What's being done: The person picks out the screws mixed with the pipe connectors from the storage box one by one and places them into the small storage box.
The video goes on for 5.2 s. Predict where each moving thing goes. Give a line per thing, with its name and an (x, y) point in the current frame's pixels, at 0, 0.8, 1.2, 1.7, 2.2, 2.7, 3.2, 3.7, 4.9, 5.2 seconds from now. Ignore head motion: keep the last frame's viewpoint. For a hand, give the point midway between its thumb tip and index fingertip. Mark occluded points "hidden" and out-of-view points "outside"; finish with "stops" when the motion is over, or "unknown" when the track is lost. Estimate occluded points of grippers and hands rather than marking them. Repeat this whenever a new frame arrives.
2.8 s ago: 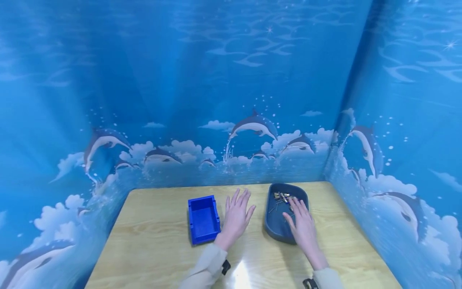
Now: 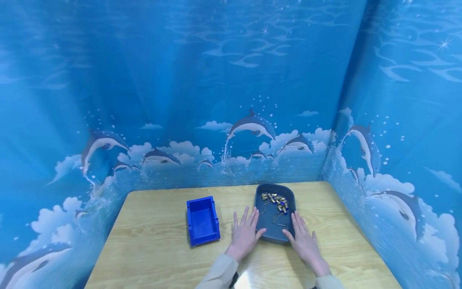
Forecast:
gray-blue storage tray: (274, 214) (267, 214) (264, 214) (260, 215) (257, 216) (254, 217) stops
thin metal screw: (274, 218) (268, 220) (265, 220) (261, 221) (258, 222) (256, 223) stops
thin metal screw: (279, 216) (272, 216) (268, 217) (265, 217) (262, 218) (259, 219) stops
thin metal screw: (281, 225) (274, 225) (271, 226) (268, 226) (265, 227) (263, 228) stops
left hand: (261, 221) (253, 222) (251, 223) (247, 225) (244, 226) (241, 228) (240, 229) (218, 210) (192, 214) (194, 214)
right hand: (288, 222) (280, 223) (278, 223) (274, 224) (271, 226) (268, 226) stops

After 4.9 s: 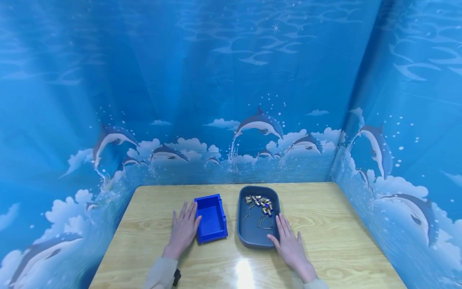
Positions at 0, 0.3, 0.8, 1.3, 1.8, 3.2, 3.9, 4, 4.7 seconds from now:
thin metal screw: (246, 218) (246, 218) (246, 218) (246, 218) (246, 218) (245, 220) (243, 210) (243, 209) (228, 202)
right hand: (272, 226) (272, 226) (272, 226) (272, 227) (258, 213) (245, 223) (244, 211) (243, 211) (228, 202)

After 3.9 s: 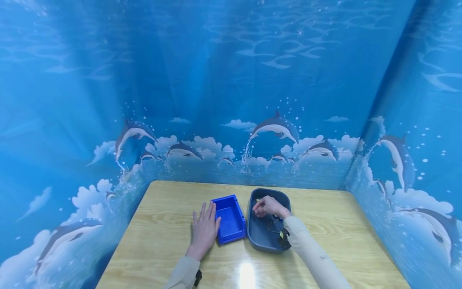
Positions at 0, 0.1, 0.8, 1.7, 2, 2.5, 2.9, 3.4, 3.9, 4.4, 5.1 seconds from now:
thin metal screw: (254, 211) (254, 211) (240, 202) (221, 213) hidden hidden hidden (224, 224) stops
right hand: (255, 213) (254, 212) (239, 202) (222, 214) (221, 218) (223, 219) (219, 213) (232, 197) (255, 200) (266, 219) (275, 226)

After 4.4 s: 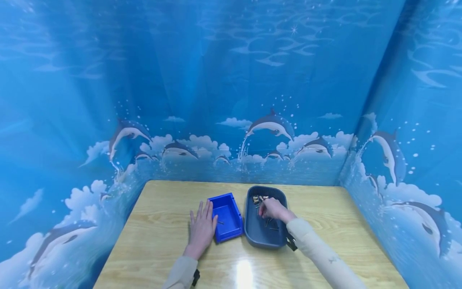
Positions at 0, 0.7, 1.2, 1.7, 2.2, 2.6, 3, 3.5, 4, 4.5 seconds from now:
thin metal screw: (267, 222) (267, 222) (268, 221) (264, 213) (259, 205) (252, 201) (238, 198) (222, 205) (220, 217) (221, 218)
right hand: (263, 216) (271, 223) (271, 223) (264, 216) (260, 208) (253, 204) (239, 200) (223, 208) (221, 215) (222, 215)

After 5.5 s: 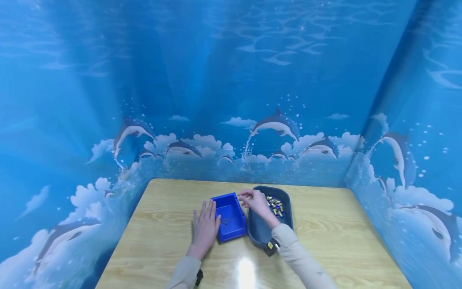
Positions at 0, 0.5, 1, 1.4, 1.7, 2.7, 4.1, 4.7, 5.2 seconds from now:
thin metal screw: (274, 218) (274, 218) (274, 220) (273, 222) (272, 223) (270, 213) (242, 199) (223, 216) hidden
right hand: (238, 197) (258, 198) (268, 211) (272, 225) (273, 228) (271, 215) (243, 201) (224, 217) (223, 222)

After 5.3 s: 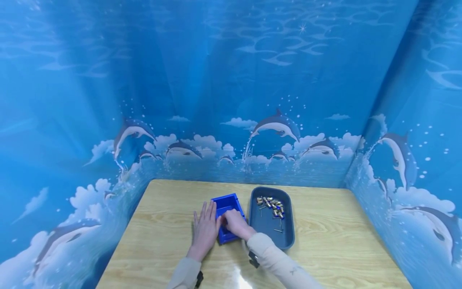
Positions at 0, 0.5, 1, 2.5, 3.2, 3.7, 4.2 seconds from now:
thin metal screw: (278, 230) (278, 230) (278, 230) hidden (276, 228) (268, 218) (265, 212)
right hand: (223, 224) (224, 225) (223, 216) (272, 226) (277, 228) (269, 220) (266, 215)

